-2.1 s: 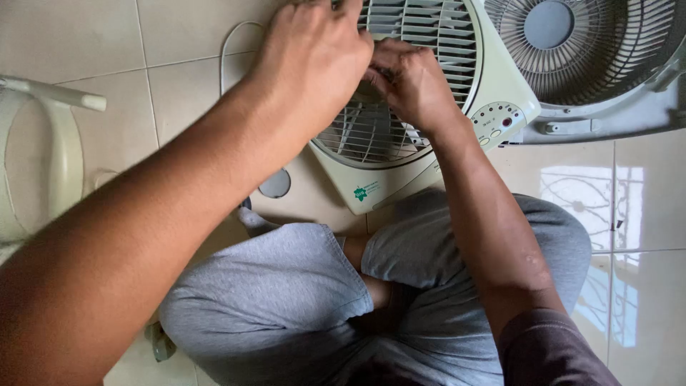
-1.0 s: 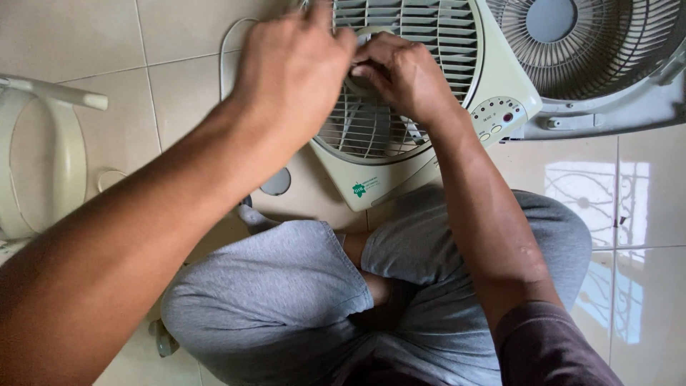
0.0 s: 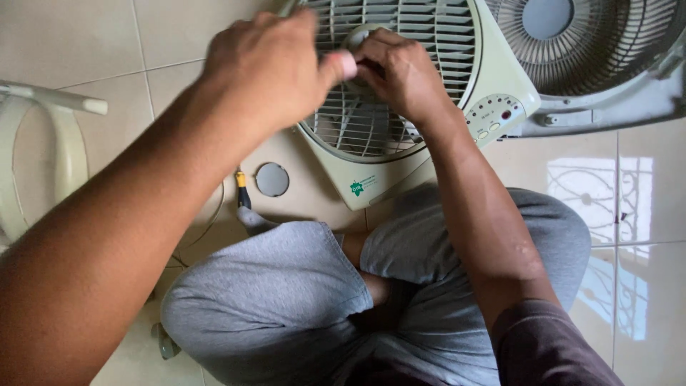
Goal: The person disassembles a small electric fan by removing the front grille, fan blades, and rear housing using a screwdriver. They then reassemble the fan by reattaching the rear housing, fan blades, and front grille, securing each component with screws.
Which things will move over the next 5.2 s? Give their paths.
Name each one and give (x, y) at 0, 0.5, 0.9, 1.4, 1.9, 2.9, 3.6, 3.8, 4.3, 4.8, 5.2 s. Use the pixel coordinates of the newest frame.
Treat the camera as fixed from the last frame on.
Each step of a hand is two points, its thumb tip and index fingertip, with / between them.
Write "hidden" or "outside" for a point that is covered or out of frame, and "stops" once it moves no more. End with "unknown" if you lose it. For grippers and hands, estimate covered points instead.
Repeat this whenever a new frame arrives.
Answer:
red and black screwdriver: (348, 66) (335, 59) (332, 62) (332, 63) (332, 63) hidden (334, 58) (340, 58) (356, 59) (327, 67) (337, 71)
left hand: (338, 67)/(297, 47) (336, 57)/(309, 50) (340, 61)/(301, 55) (323, 65)/(316, 48) (338, 53)/(301, 82) (338, 73)/(343, 53) (338, 44)/(299, 47) (353, 67)/(357, 47) (345, 71)/(330, 56) (322, 63)/(322, 76) (339, 70)/(327, 84)
right hand: (356, 72)/(355, 56) (360, 71)/(357, 54) (367, 74)/(370, 41) (370, 73)/(368, 45) (362, 74)/(360, 60) (364, 76)/(375, 59) (366, 78)/(372, 61) (366, 76)/(377, 59) (369, 73)/(371, 58) (377, 81)/(377, 45) (377, 78)/(375, 54)

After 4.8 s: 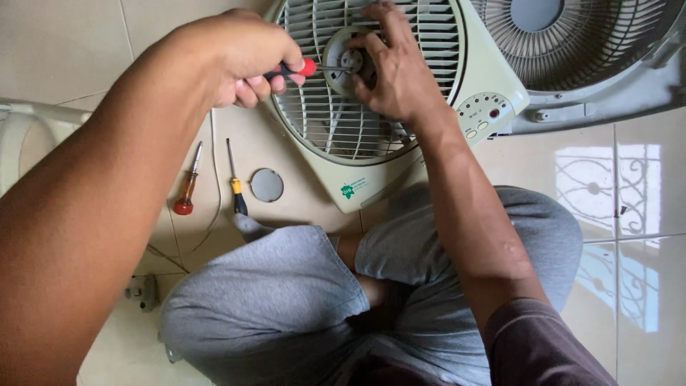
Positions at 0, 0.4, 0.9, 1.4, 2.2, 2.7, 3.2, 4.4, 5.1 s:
fan front housing with louvre grille and blades: (367, 80) (364, 81) (366, 83) (365, 82) (365, 86) (365, 85) (359, 84) (341, 98) (346, 99)
red and black screwdriver: (300, 68) (310, 71) (313, 75) (315, 73) hidden hidden hidden (268, 159) (265, 159)
left hand: (295, 63)/(297, 77) (312, 70)/(301, 84) (311, 78)/(275, 77) (312, 76)/(279, 71) (328, 74)/(312, 56) (307, 87)/(313, 79) (299, 99)/(296, 109) (282, 155)/(279, 144) (275, 154)/(276, 147)
right hand: (357, 78)/(354, 42) (357, 75)/(353, 51) (358, 74)/(353, 53) (358, 77)/(351, 51) (361, 75)/(350, 54) (361, 82)/(352, 60) (359, 79)/(349, 55) (454, 78)/(479, 61) (467, 78)/(476, 68)

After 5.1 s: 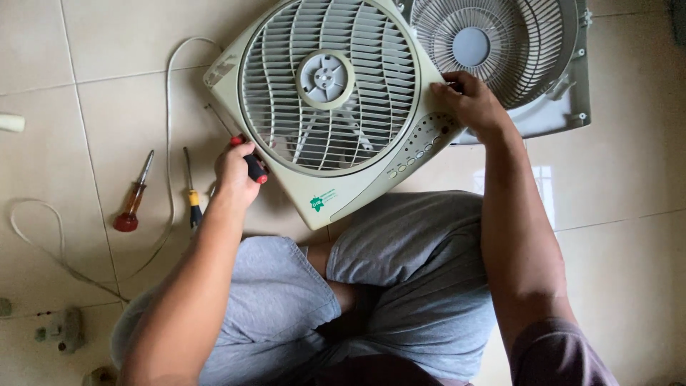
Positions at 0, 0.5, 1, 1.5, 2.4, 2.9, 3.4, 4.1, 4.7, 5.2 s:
fan front housing with louvre grille and blades: (329, 94) (327, 92) (322, 95) (319, 101) (338, 103) (346, 105) (345, 81) (361, 83) (361, 93) (334, 115)
red and black screwdriver: (241, 148) (241, 150) (239, 150) (247, 159) (269, 161) (278, 159) (271, 133) (285, 62) (294, 56) (263, 74)
left hand: (252, 144)/(253, 137) (247, 144)/(252, 133) (246, 142)/(251, 134) (244, 140)/(250, 142) (264, 144)/(264, 142) (279, 148)/(278, 144) (268, 100)/(276, 97) (350, 43)/outside (337, 59)/outside (300, 69)/(262, 24)
right hand: (435, 84)/(439, 78) (437, 81)/(441, 78) (433, 79)/(438, 75) (426, 84)/(435, 72) (444, 96)/(465, 58) (432, 117)/(457, 70) (421, 158)/(449, 100) (399, 211)/(411, 154) (574, 91)/(571, 85) (608, 70)/(605, 59)

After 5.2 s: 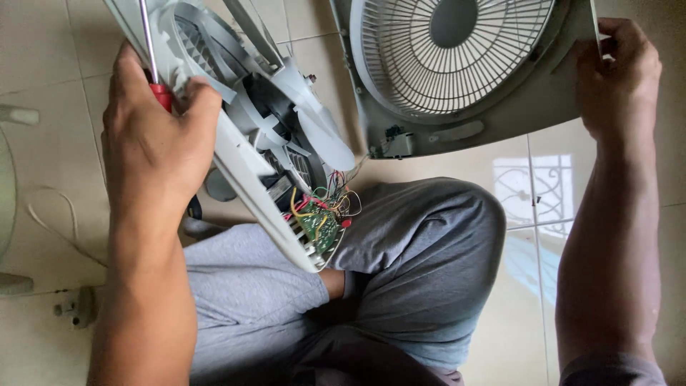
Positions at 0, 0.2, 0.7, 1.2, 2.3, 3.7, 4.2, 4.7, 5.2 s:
fan front housing with louvre grille and blades: (252, 129) (235, 146) (255, 152) (238, 162) (258, 132) (333, 112) stops
fan rear housing with domed grille: (461, 48) (459, 47) (470, 57) (482, 75) (474, 77) (440, 105) (375, 182) (341, 214) (276, 134)
red and black screwdriver: (160, 94) (142, 130) (173, 183) (147, 201) (167, 176) (171, 166) (246, 213) (230, 281) (155, 249)
left hand: (199, 85)/(152, 41) (175, 117)/(129, 78) (198, 173)/(188, 161) (170, 186)/(164, 181) (182, 152)/(181, 143) (196, 151)/(205, 132) (249, 217)/(309, 158) (248, 235)/(309, 207) (117, 149)/(140, 110)
right hand: (595, 45)/(591, 33) (601, 51)/(597, 37) (603, 85)/(604, 68) (618, 119)/(609, 106) (615, 119)/(600, 104) (578, 184)/(562, 159) (480, 273)/(460, 244) (339, 325)/(343, 271) (412, 91)/(396, 103)

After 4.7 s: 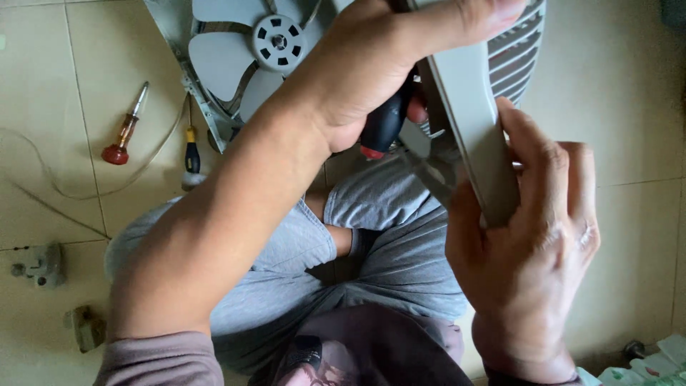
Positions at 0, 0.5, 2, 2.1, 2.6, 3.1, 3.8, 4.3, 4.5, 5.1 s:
fan rear housing with domed grille: (472, 86) (335, 55) (274, 32) (268, 32) (241, 29) (237, 31) (193, 59) (206, 67) (212, 64) (231, 64)
red and black screwdriver: (386, 118) (239, 124) hidden hidden hidden hidden hidden hidden hidden hidden
left hand: (501, 12)/(495, 39) outside (136, 43)/(160, 31) (136, 36)/(162, 32) (149, 27)/(167, 31) (154, 49)/(170, 54) (159, 45)/(176, 51) (164, 35)/(180, 42) (165, 33)/(181, 39) (172, 35)/(187, 43)
right hand: (470, 180)/(508, 109) (468, 38)/(442, 53) (421, 45)/(409, 30) (419, 52)/(408, 39) (364, 141)/(385, 83) (368, 159)/(380, 86) (391, 119)/(366, 102) (341, 135)/(334, 114) (342, 142)/(335, 123) (343, 131)/(334, 111)

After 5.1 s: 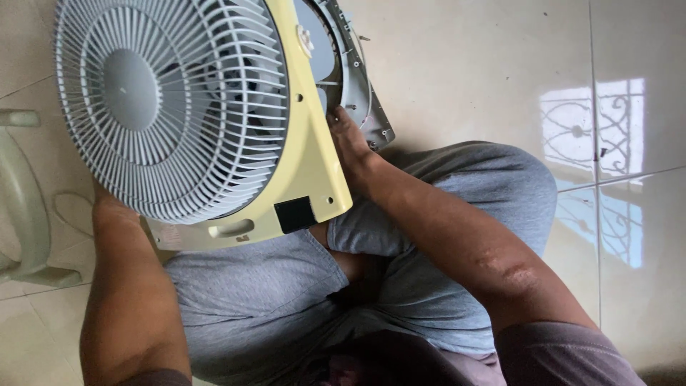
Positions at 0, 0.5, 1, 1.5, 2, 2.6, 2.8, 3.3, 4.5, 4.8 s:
fan rear housing with domed grille: (188, 107) (181, 88) (185, 81) (212, 78) (210, 74) (221, 74) (228, 75) (234, 72) (244, 81) (244, 85)
left hand: (112, 108)/(137, 101) (121, 113)/(145, 105) (117, 118)/(140, 108) (107, 129)/(128, 117) (99, 121)/(120, 113) (124, 132)/(152, 117) (136, 128)/(167, 130) (147, 139)/(169, 146) (120, 127)/(159, 121) (122, 127)/(160, 122)
right hand: (322, 147)/(309, 125) (322, 145)/(312, 113) (351, 141)/(341, 119) (424, 74)/(428, 65) (354, 79)/(348, 72) (360, 65)/(353, 53) (362, 63)/(346, 52) (368, 53)/(355, 41) (372, 61)/(360, 53) (368, 67)/(358, 56)

